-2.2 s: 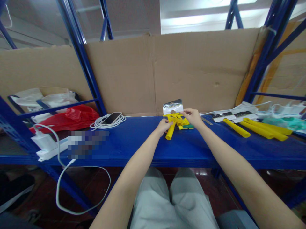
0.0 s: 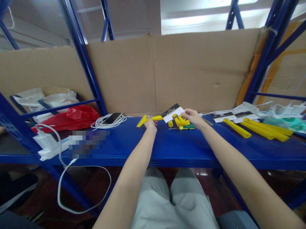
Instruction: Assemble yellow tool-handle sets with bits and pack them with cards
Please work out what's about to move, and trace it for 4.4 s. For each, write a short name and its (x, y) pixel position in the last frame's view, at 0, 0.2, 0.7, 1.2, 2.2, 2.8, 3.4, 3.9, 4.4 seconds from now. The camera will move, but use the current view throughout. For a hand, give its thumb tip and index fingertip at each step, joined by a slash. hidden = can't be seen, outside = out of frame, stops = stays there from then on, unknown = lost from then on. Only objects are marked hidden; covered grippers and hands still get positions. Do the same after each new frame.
black and white packaging card: (173, 113) (171, 114) (169, 114) (170, 113) (169, 115) (167, 118) (179, 109) (204, 112) (228, 114)
assembled yellow T-shaped scraper: (152, 119) (154, 118) (169, 119) (176, 125) (182, 127) (179, 126) (186, 118) (213, 122) (241, 125)
left hand: (149, 117)/(150, 117) (153, 115)/(155, 115) (160, 114)/(162, 115) (166, 114)/(168, 116) (168, 112)/(167, 114) (164, 118)/(163, 114) (160, 118)/(159, 114) (161, 118)/(161, 114) (162, 119)/(161, 115)
right hand: (179, 112)/(182, 114) (178, 113)/(181, 115) (176, 115)/(179, 117) (175, 115)/(179, 117) (178, 115)/(178, 115) (172, 126)/(170, 120) (184, 117)/(179, 116) unknown

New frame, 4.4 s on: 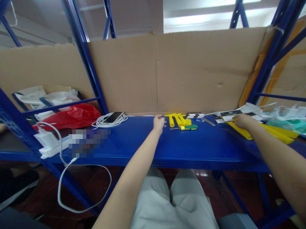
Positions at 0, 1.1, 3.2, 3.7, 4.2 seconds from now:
yellow T-shaped scraper handle: (171, 120) (169, 120) (167, 125) (163, 127) (164, 128)
left hand: (164, 119)/(163, 114) (170, 125)/(171, 124) (164, 127)/(166, 124) (167, 126)/(168, 119) (169, 125)/(171, 119)
right hand: (233, 120)/(230, 119) (198, 120)/(194, 120) (207, 121)/(213, 121) (204, 119)/(210, 121) unknown

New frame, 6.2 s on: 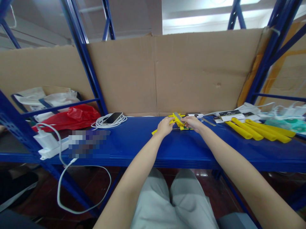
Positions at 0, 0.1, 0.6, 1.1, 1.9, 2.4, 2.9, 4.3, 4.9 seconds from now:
small yellow clamp plate: (188, 122) (188, 122) (188, 122) (188, 122) (188, 122) (188, 122) (191, 121) (188, 117) (181, 120)
right hand: (180, 120)/(181, 121) (180, 120)/(182, 122) (179, 121)/(181, 123) (194, 120)/(192, 121) (189, 126)/(188, 126) (188, 124)/(190, 126) (195, 123)/(195, 122) (188, 117)/(187, 115) (180, 119)/(182, 121)

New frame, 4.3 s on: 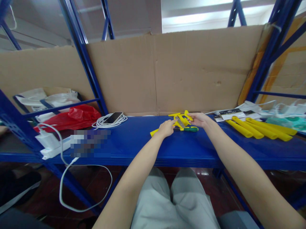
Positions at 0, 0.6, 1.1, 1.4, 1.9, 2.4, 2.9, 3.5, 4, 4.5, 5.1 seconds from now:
small yellow clamp plate: (188, 116) (181, 120) (181, 122) (181, 122) (181, 123) (182, 122) (182, 124) (182, 126) stops
left hand: (173, 126)/(176, 120) (175, 126)/(176, 118) (175, 126)/(177, 118) (175, 126)/(177, 118) (175, 125)/(179, 118) (175, 125)/(180, 117) (175, 126)/(179, 122) (176, 129)/(179, 124) (176, 128)/(180, 124) stops
right hand: (188, 116)/(187, 114) (180, 118)/(182, 120) (179, 120)/(182, 122) (179, 120)/(183, 122) (181, 118)/(184, 117) (202, 122)/(200, 118) (198, 121)/(197, 119) (197, 123)/(196, 123) (183, 118)/(182, 120) (182, 121)/(180, 122) (182, 120)/(180, 121)

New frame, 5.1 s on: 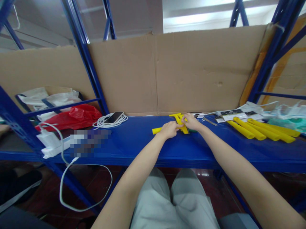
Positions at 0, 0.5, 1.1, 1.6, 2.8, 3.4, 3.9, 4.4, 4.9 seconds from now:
yellow T-shaped scraper handle: (168, 128) (168, 128) (168, 128) (168, 128) (164, 127) (164, 126) (164, 122) (166, 131) (166, 132)
small yellow clamp plate: (184, 127) (183, 127) (184, 127) (184, 127) (177, 120) (178, 118) (166, 108) (171, 117) (172, 118)
left hand: (178, 129)/(182, 126) (178, 129)/(183, 126) (178, 128)/(182, 125) (177, 128)/(182, 125) (171, 125)/(174, 116) (171, 123)/(173, 114) (168, 117)/(170, 113) (172, 124)/(172, 122) (173, 125)/(173, 123)
right hand: (183, 120)/(181, 122) (182, 120)/(181, 121) (182, 119)/(180, 120) (182, 119)/(181, 118) (175, 122)/(178, 124) (185, 115)/(183, 117) (205, 123)/(203, 118) (199, 121)/(198, 122) (197, 122)/(196, 123)

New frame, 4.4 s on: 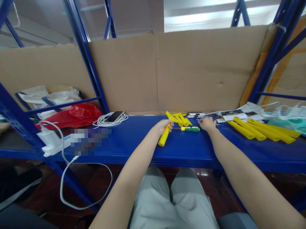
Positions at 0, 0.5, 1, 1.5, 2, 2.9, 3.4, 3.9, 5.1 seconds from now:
green and yellow screwdriver: (188, 129) (188, 129) (188, 129) (188, 129) (188, 129) (188, 129) (188, 129) (188, 129) (187, 122)
small yellow clamp plate: (171, 117) (173, 118) (173, 118) (173, 118) (173, 117) (174, 117) (174, 117) (175, 117) (165, 116)
right hand: (199, 121)/(198, 121) (197, 122)/(196, 123) (197, 122)/(196, 123) (194, 122)/(196, 123) (196, 123)/(196, 123) (195, 118)/(191, 118) (180, 120)/(180, 119) (180, 121)/(180, 117) (188, 124)/(187, 121)

